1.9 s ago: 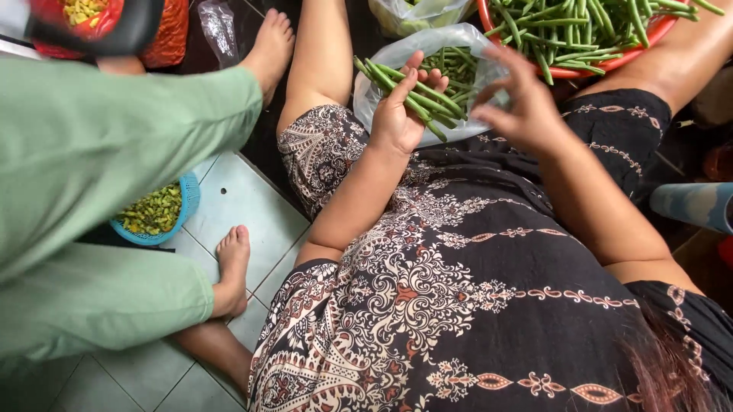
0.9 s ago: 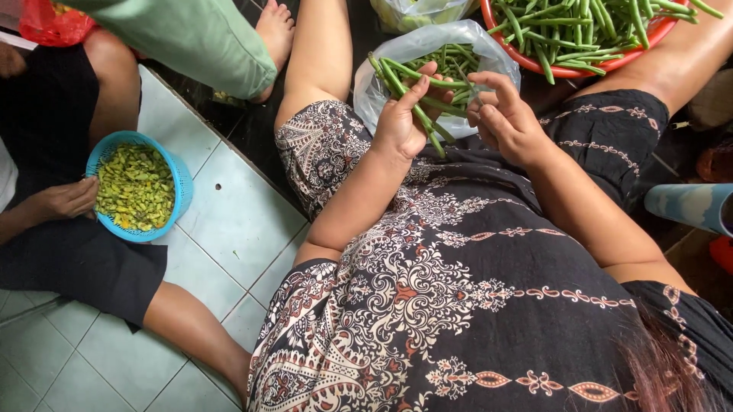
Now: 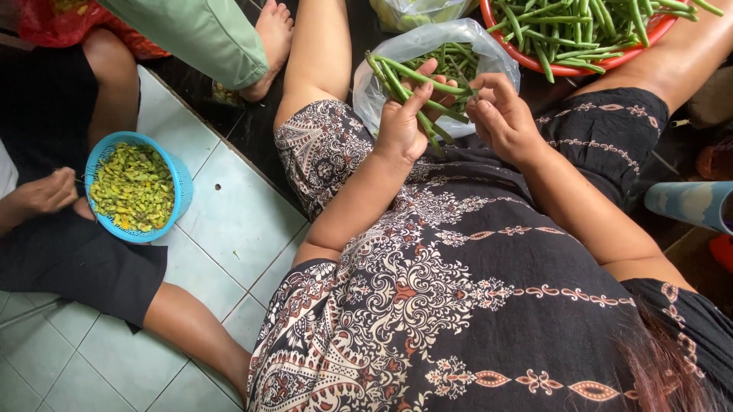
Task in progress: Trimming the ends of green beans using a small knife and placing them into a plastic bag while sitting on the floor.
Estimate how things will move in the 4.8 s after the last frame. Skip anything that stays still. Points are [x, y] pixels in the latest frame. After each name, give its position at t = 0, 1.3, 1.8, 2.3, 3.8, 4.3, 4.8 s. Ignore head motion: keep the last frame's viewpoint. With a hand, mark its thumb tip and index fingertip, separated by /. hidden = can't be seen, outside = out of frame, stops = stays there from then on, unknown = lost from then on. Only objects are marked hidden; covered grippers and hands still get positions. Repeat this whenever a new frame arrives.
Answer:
small knife: [473, 92] [473, 84] [453, 93] [448, 93] [486, 66] [457, 101] [561, 39]
bunch of green beans: [415, 92] [387, 104] [395, 94] [396, 95] [406, 102] [416, 97] [407, 108]
left hand: [430, 86]/[432, 65] [353, 107]/[408, 71] [412, 84]/[416, 76] [416, 88]/[418, 79] [420, 101]/[424, 91] [445, 104]/[443, 93] [406, 82]/[419, 72]
right hand: [480, 101]/[472, 93] [482, 88]/[463, 79] [467, 112]/[452, 78] [461, 113]/[447, 87] [489, 69]/[475, 50] [444, 124]/[448, 68] [537, 34]/[559, 25]

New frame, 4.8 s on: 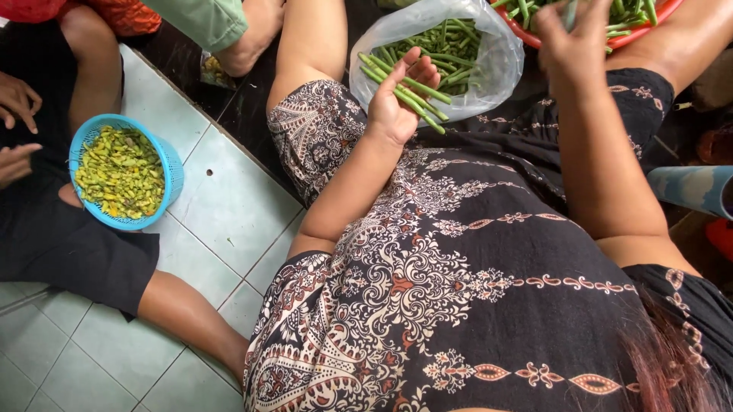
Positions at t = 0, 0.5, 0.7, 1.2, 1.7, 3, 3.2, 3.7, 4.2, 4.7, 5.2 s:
small knife: [569, 15] [476, 49] [465, 73] [450, 79] [452, 74] [472, 60] [484, 53] [468, 69] [439, 77] [437, 76] [435, 90]
bunch of green beans: [405, 89] [409, 86] [405, 87] [403, 89] [405, 92] [416, 87] [414, 88] [390, 83] [396, 84] [396, 85] [404, 85]
left hand: [404, 62]/[418, 51] [426, 75]/[427, 62] [419, 74]/[420, 62] [418, 71]/[418, 64] [418, 69]/[417, 69] [431, 87]/[446, 72] [425, 94]/[443, 81] [383, 72]/[405, 48] [411, 71]/[417, 65] [415, 72]/[422, 68] [419, 75]/[426, 65]
right hand: [544, 9]/[568, 0] [465, 73]/[464, 45] [472, 84]/[458, 59] [466, 94]/[457, 67] [468, 90]/[458, 64] [478, 64]/[471, 64] [492, 54]/[476, 36] [474, 72]/[460, 55] [452, 94]/[444, 63] [452, 94]/[444, 72] [447, 102]/[440, 88]

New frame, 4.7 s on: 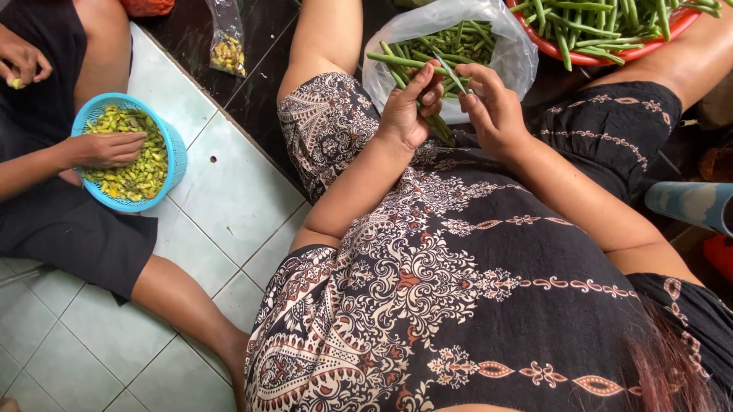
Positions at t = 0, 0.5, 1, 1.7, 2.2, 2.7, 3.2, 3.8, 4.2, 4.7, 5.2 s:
small knife: [452, 76] [450, 89] [485, 62] [474, 63] [541, 47] [513, 79] [502, 34] [504, 29] [483, 33] [487, 33] [492, 32]
bunch of green beans: [410, 82] [417, 83] [428, 89] [422, 89] [425, 95] [437, 88] [450, 44] [406, 4] [407, 11] [411, 15] [404, 21]
left hand: [430, 70]/[437, 67] [434, 73]/[441, 64] [446, 89]/[454, 80] [442, 91]/[439, 84] [437, 84]/[447, 76] [439, 65]/[462, 41] [464, 56]/[475, 34] outside [435, 9]/[443, 6] [440, 12]/[445, 10] [442, 23]/[440, 13]
right hand: [467, 94]/[459, 72] [461, 102]/[455, 87] [494, 67]/[481, 49] [464, 99]/[483, 62] [532, 58]/[547, 22] [485, 98]/[509, 33] [477, 72]/[486, 6] [511, 57]/[506, 2] [500, 65]/[492, 12] [503, 62]/[491, 11] [504, 53]/[488, 26]

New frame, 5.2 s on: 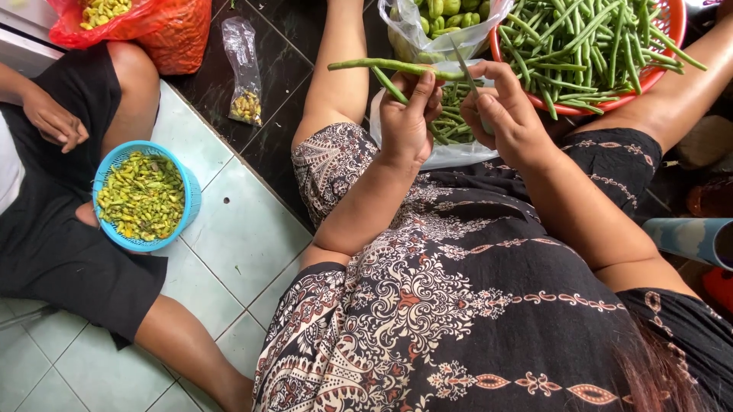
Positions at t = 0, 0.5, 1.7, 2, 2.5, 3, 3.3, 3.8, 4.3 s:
small knife: [470, 80] [470, 86] [461, 89] [464, 95] [451, 102] [448, 93] [454, 95] [453, 103] [466, 92]
bunch of green beans: [399, 74] [423, 86] [401, 104] [419, 92] [395, 96] [393, 104] [402, 113] [416, 101] [418, 105]
left hand: [430, 75]/[428, 68] [438, 82]/[451, 78] [441, 103]/[437, 100] [439, 96]/[444, 76] [433, 100]/[426, 89] [437, 105]/[427, 92] [445, 108]/[441, 100] [432, 101]/[448, 84] [429, 99]/[431, 102]
right hand: [480, 96]/[467, 76] [486, 97]/[464, 95] [472, 98]/[461, 97] [478, 105]/[466, 104] [468, 116]/[451, 95] [466, 110]/[454, 100] [465, 102]/[457, 104] [470, 109]/[461, 114] [475, 95]/[466, 101]

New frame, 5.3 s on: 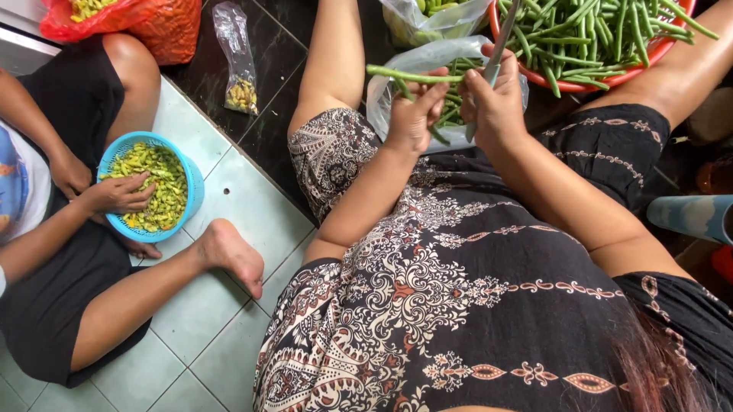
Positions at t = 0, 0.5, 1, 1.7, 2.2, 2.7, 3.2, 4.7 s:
small knife: [498, 51] [463, 81] [454, 69] [458, 72] [457, 88] [444, 79] [450, 74] [443, 81]
bunch of green beans: [412, 82] [400, 70] [396, 69] [398, 78] [404, 77] [398, 81] [401, 79] [396, 83]
left hand: [446, 87]/[447, 75] [421, 62]/[427, 54] [428, 69]/[426, 62] [436, 78]/[431, 69] [429, 77]/[432, 69] [430, 80]/[424, 71] [438, 86]/[436, 77] [421, 82]/[415, 73]
right hand: [467, 73]/[482, 54] [469, 90]/[464, 50] [467, 90]/[456, 62] [463, 78]/[458, 77] [467, 93]/[453, 78] [460, 93]/[448, 72] [459, 84]/[456, 83] [455, 93]/[443, 81]

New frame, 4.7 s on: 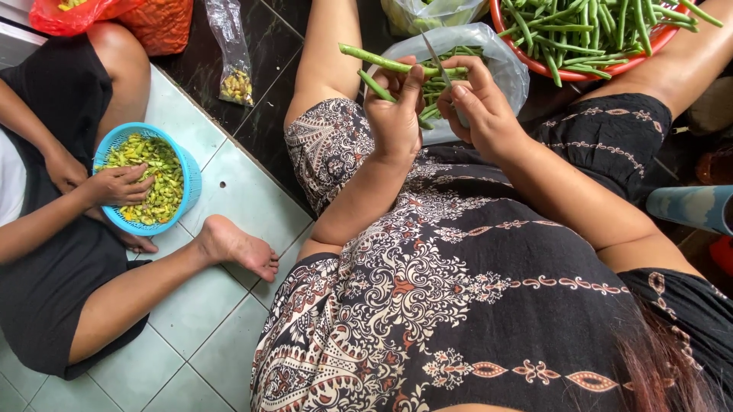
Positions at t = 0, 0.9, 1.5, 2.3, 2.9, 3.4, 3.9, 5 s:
small knife: [442, 71] [444, 70] [442, 65] [497, 49] [469, 86] [478, 77] [489, 68] [489, 64]
bunch of green beans: [394, 73] [398, 72] [400, 74] [398, 89] [439, 81] [400, 78] [423, 63] [430, 53]
left hand: [419, 73]/[413, 63] [422, 73]/[422, 58] [426, 77]/[421, 62] [403, 84]/[421, 67] [457, 96]/[460, 81] [390, 37]/[410, 34] [407, 42]/[419, 33] [452, 70]/[454, 59]
right hand: [455, 84]/[442, 72] [454, 78]/[447, 77] [454, 79]/[448, 78] [500, 39]/[498, 40] [454, 111]/[463, 57] unknown

